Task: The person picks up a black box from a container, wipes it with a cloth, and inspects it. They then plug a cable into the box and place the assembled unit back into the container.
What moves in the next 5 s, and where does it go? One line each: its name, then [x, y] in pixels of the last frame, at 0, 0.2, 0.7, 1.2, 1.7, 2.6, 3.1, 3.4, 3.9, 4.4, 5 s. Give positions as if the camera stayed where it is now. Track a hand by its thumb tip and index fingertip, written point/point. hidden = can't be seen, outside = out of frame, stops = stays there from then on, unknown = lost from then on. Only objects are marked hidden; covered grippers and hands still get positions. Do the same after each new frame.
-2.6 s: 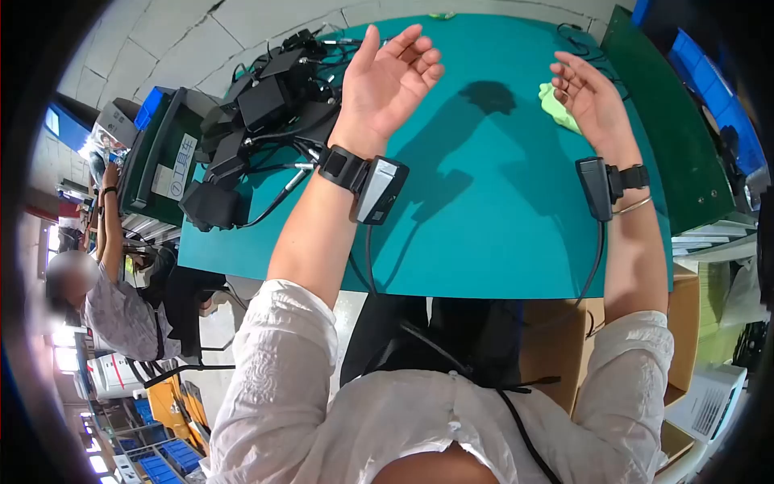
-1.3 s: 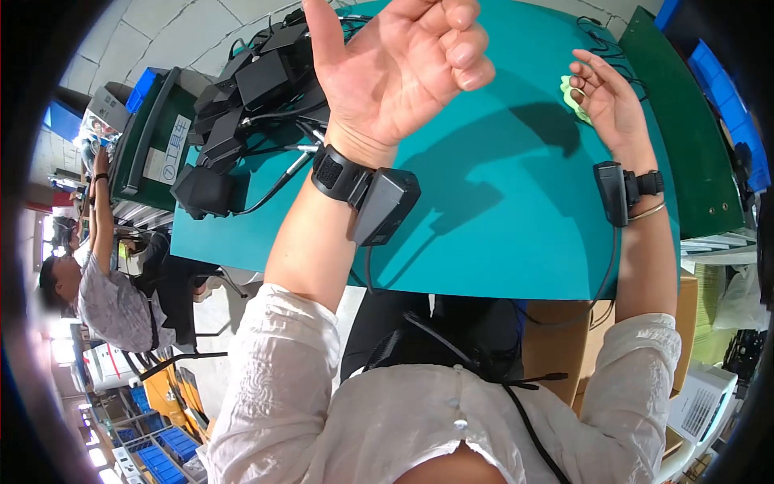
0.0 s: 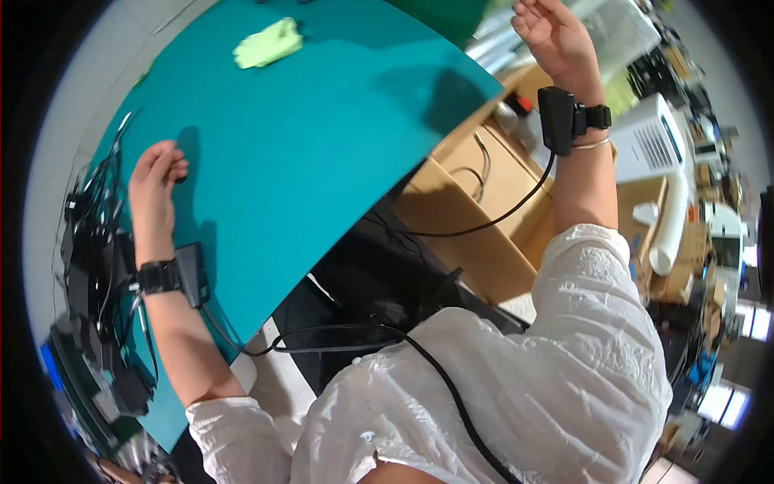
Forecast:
black box with cable: hidden hidden [460, 206] [470, 210] [575, 154] [167, 159] [174, 154] [169, 169] [177, 167] [168, 163] [150, 179]
light green cloth: [269, 44] [269, 44] [269, 44] [269, 44] [269, 44] [269, 44] [159, 125] [144, 147] [131, 153] [131, 149] [115, 183]
left hand: [167, 148]/[173, 144] [167, 146]/[173, 144] [157, 151]/[163, 151] [158, 152]/[164, 151] [159, 148]/[169, 142] [130, 154]/[159, 129] [139, 152]/[166, 127] [133, 159]/[154, 136] [136, 156]/[163, 133] [118, 163]/[154, 132] [103, 185]/[145, 138]
right hand: outside [549, 91]/[543, 94] [459, 194]/[460, 196] [468, 206]/[478, 203] [581, 123]/[593, 132] [216, 67]/[208, 46] [169, 120]/[144, 127] [170, 195]/[131, 177] [168, 202]/[126, 174] [184, 179]/[131, 149] [192, 188]/[131, 183]

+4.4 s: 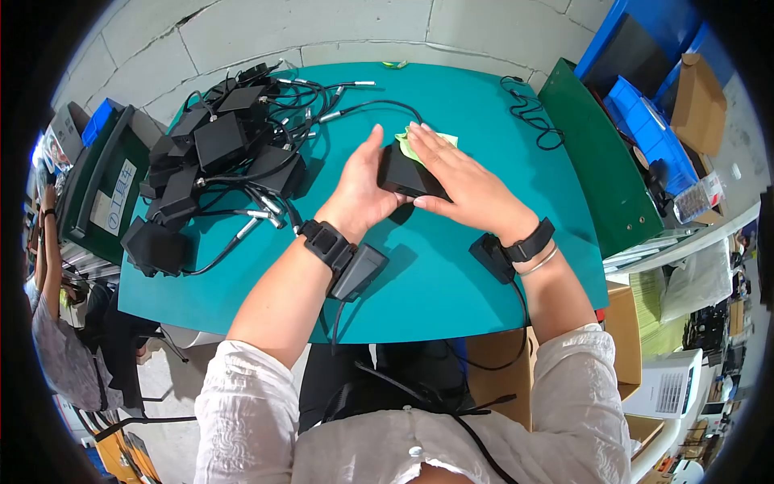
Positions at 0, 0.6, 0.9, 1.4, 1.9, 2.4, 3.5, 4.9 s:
black box with cable: [409, 173] [383, 163] [405, 186] [415, 162] [411, 147] [427, 154] [367, 142] [350, 140]
light green cloth: [423, 144] [405, 152] [413, 150] [411, 140] [469, 169] [489, 170] stops
left hand: [378, 124]/[416, 139] [349, 118]/[403, 132] [373, 120]/[422, 143] [383, 117]/[428, 136] [383, 120]/[424, 137] [397, 123]/[440, 139] [357, 110]/[365, 116] [342, 123]/[347, 123]
right hand: [420, 201]/[411, 137] [418, 213]/[393, 159] [411, 220]/[391, 159] [436, 172]/[417, 138] [472, 152]/[464, 146] [465, 133]/[447, 154] [542, 112]/[529, 110] [512, 116]/[499, 122]

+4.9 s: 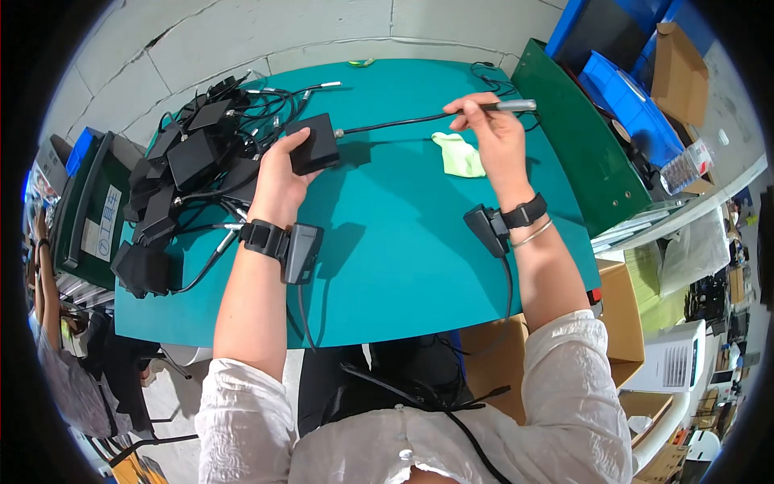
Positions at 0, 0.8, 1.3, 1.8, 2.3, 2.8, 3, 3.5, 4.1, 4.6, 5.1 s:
black box with cable: [312, 144] [309, 142] [324, 125] [342, 126] [344, 132] [335, 131] [321, 122] [311, 122] [318, 112] [213, 117] [168, 141]
left hand: [305, 128]/[311, 127] [307, 131]/[309, 127] [330, 133]/[322, 109] [338, 149]/[333, 114] [337, 156]/[337, 121] [333, 156]/[328, 119] [328, 146]/[321, 109] [319, 138]/[312, 109] [314, 123]/[303, 101] [198, 116]/[198, 117] [167, 137]/[151, 152]
right hand: [472, 100]/[460, 107] [430, 143]/[432, 139] [505, 97]/[494, 98] [503, 106]/[497, 101] [507, 106]/[500, 100] [505, 106]/[499, 98] [504, 101]/[498, 95] [462, 112]/[456, 109] [476, 101]/[464, 98] [461, 112]/[453, 111] [459, 113]/[452, 112]

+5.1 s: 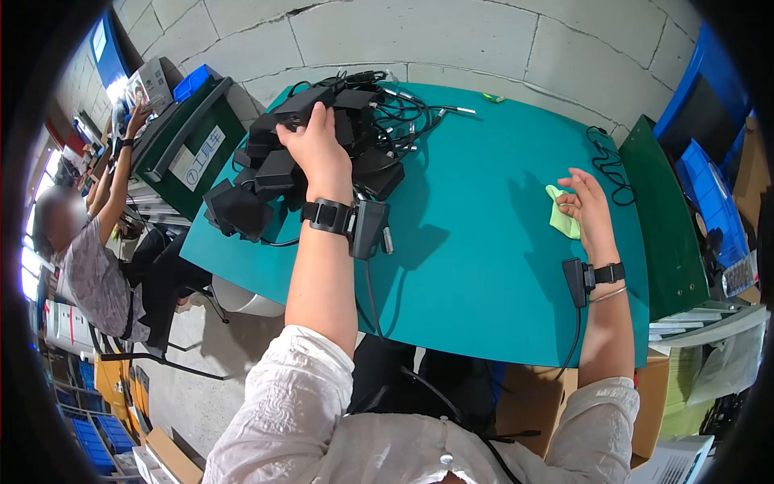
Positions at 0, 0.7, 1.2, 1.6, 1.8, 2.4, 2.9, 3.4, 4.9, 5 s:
black box with cable and green sticker: hidden hidden hidden [557, 390] [557, 390] [549, 383] [632, 415] [532, 195] [471, 189] [454, 182]
light green cloth: [564, 214] [564, 214] [564, 214] [564, 214] [564, 214] [564, 214] [564, 214] [564, 214] [469, 155] [459, 164]
left hand: [315, 104]/[289, 111] [314, 113]/[274, 113] [485, 187]/[487, 191] [481, 181]/[481, 182] [476, 178]/[476, 181] [470, 175]/[471, 174] [484, 186]/[488, 188] [484, 162]/[496, 178] [460, 147]/[492, 167] [441, 143]/[473, 160]
right hand: [577, 175]/[569, 171] [575, 177]/[568, 172] [693, 242]/[686, 224] [632, 408]/[629, 406] [578, 402]/[575, 400] [536, 384]/[535, 391] [631, 430]/[639, 420] [560, 203]/[561, 169] [491, 188]/[475, 156] [481, 197]/[462, 161]

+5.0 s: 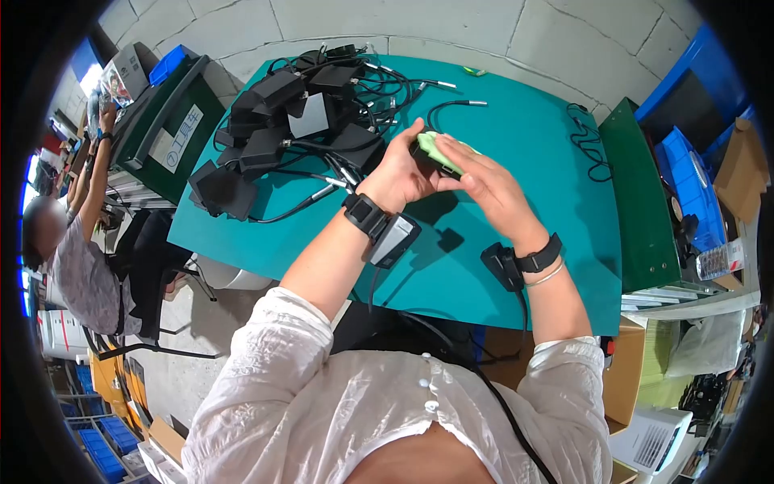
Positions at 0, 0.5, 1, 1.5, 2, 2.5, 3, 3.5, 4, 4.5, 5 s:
black box with cable and green sticker: [435, 159] [444, 160] [433, 156] [452, 185] [440, 144] [423, 137] [427, 134] [431, 129] [435, 123] [449, 130] [398, 107]
light green cloth: [443, 149] [458, 149] [507, 167] [516, 171] stops
left hand: [423, 121]/[454, 137] [423, 123]/[462, 147] [398, 120]/[455, 141] [438, 135]/[486, 169] [425, 129]/[433, 134] [409, 123]/[418, 127] [419, 124]/[417, 118] [421, 127]/[413, 113] [435, 138]/[423, 106] [444, 152]/[443, 125] [386, 105]/[383, 96]
right hand: [462, 177]/[444, 141] [476, 153]/[457, 146] [509, 156]/[501, 141] [486, 143]/[473, 154] [542, 131]/[526, 127] [601, 143]/[592, 132] [540, 138]/[537, 138] [500, 165]/[501, 156] [544, 141]/[551, 122] [548, 141]/[557, 125] [513, 155]/[512, 141]

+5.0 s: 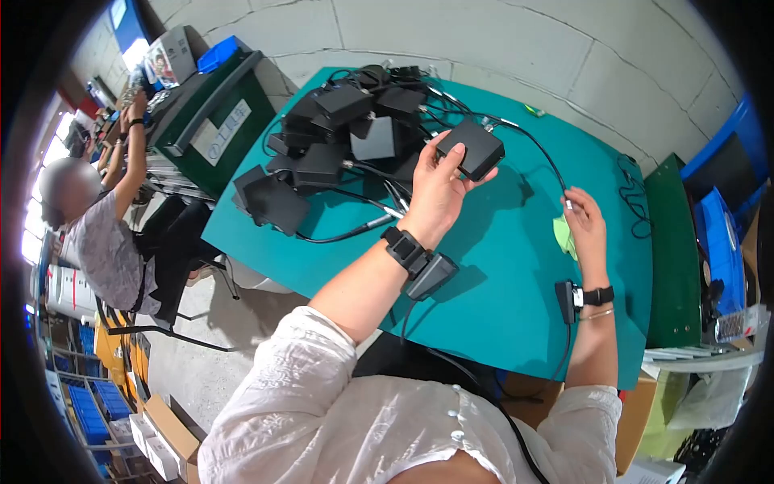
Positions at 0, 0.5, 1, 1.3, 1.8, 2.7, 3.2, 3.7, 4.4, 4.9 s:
black box with cable and green sticker: [472, 149] [416, 121] [433, 121] [430, 120] [433, 121] [544, 197] [547, 212] [525, 206] [495, 184] [495, 201]
light green cloth: [565, 236] [565, 236] [565, 236] [565, 236] [565, 236] [565, 236] [565, 236] [565, 236] [563, 230] [509, 207]
left hand: [462, 146]/[456, 132] [410, 122]/[394, 111] [439, 151]/[405, 109] [442, 155]/[405, 107] [442, 155]/[409, 107] [530, 237]/[536, 169] [524, 207]/[536, 184] [501, 180]/[524, 187] [471, 153]/[514, 149] [479, 166]/[516, 180]
right hand: [570, 209]/[571, 194] [571, 213]/[566, 204] [569, 214]/[563, 206] [569, 214]/[563, 208] [569, 215]/[562, 209] [527, 228]/[563, 177] [538, 230]/[563, 183] [525, 243]/[550, 188] [565, 242]/[575, 234] [514, 248]/[515, 221]

